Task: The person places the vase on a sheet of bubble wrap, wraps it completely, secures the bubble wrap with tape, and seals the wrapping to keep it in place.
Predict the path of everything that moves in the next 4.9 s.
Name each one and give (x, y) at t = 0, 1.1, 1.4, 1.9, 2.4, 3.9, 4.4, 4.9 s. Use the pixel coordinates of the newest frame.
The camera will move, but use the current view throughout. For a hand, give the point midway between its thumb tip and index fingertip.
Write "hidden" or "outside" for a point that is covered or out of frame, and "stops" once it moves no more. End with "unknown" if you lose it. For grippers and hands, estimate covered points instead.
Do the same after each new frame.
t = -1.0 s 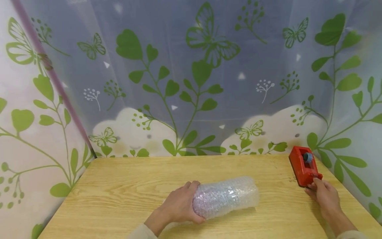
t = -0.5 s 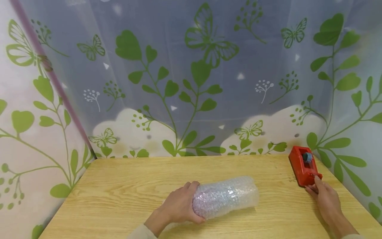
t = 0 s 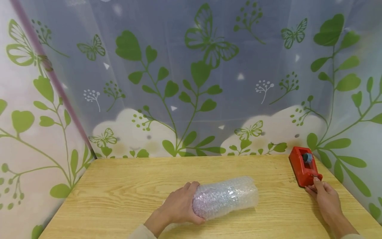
right hand: (307, 180) (306, 181) (307, 183) (308, 179) (306, 179) (305, 179) (304, 180) (279, 177)

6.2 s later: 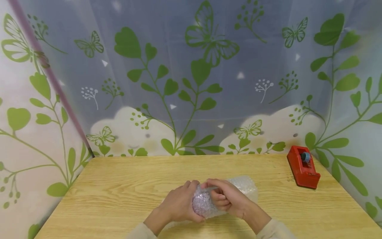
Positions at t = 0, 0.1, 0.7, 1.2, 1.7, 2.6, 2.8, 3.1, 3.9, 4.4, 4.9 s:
piece of clear tape: (204, 187) (203, 188) (206, 193) (206, 194) (208, 196) (209, 200) (210, 202) (210, 202) hidden hidden hidden
right hand: (205, 181) (205, 183) (207, 189) (207, 190) (209, 192) (211, 198) (212, 201) (211, 201) (214, 205) (214, 198) (210, 187)

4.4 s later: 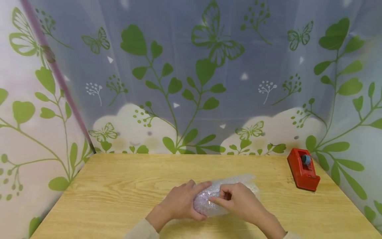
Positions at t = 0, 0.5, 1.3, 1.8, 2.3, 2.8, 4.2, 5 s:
bubble-wrapped vase: (213, 198) (212, 199) (211, 197) (211, 196) (210, 201) (212, 201) (204, 200) (204, 196)
left hand: (208, 196) (208, 196) (204, 191) (209, 184) (207, 173) (213, 177) (202, 179) (198, 176)
right hand: (215, 197) (211, 186) (210, 186) (213, 181) (221, 181) (224, 210) (209, 183) (211, 175)

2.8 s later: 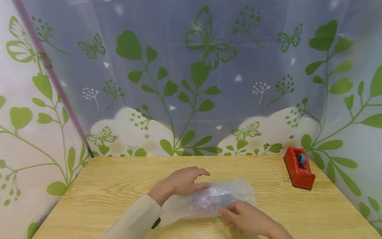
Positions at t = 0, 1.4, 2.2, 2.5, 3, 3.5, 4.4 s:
bubble-wrapped vase: (209, 201) (201, 201) (201, 197) (201, 193) (200, 188) stops
left hand: (210, 178) (199, 180) (195, 177) (194, 174) (194, 169) stops
right hand: (221, 210) (206, 184) (208, 176) (207, 172) (206, 168) stops

